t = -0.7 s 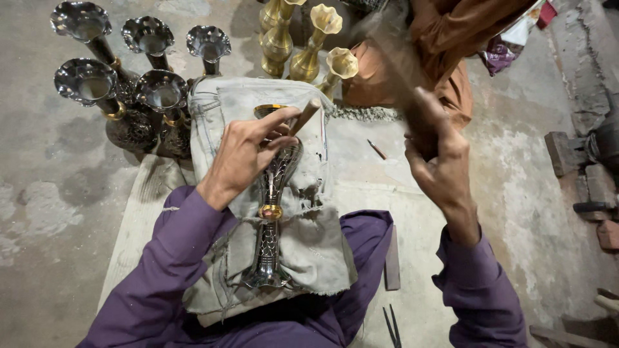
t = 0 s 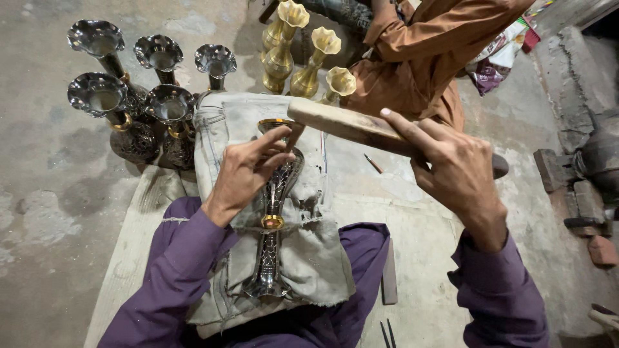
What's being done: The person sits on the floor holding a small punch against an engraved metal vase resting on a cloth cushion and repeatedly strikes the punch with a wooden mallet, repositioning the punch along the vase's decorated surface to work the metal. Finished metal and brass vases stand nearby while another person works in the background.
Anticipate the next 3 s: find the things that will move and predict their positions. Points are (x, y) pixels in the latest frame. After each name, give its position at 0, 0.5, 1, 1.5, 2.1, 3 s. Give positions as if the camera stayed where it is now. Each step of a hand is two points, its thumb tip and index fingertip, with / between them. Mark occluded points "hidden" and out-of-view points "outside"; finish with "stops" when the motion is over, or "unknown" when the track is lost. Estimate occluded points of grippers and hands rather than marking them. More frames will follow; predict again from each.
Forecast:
flat wooden mallet: (392, 138) (387, 133) (385, 139) (387, 141) (399, 133) (380, 120)
small metal punch: (293, 137) (291, 135) (287, 142) (275, 127) (309, 145) (289, 130)
left hand: (287, 155)/(290, 124) (289, 156)/(287, 126) (286, 158)/(284, 130) (282, 149)/(276, 119) (295, 161)/(314, 132) (286, 151)/(287, 121)
right hand: (415, 149)/(397, 107) (407, 147)/(385, 105) (407, 147)/(383, 107) (405, 179)/(399, 134) (409, 169)/(418, 129) (414, 134)/(388, 96)

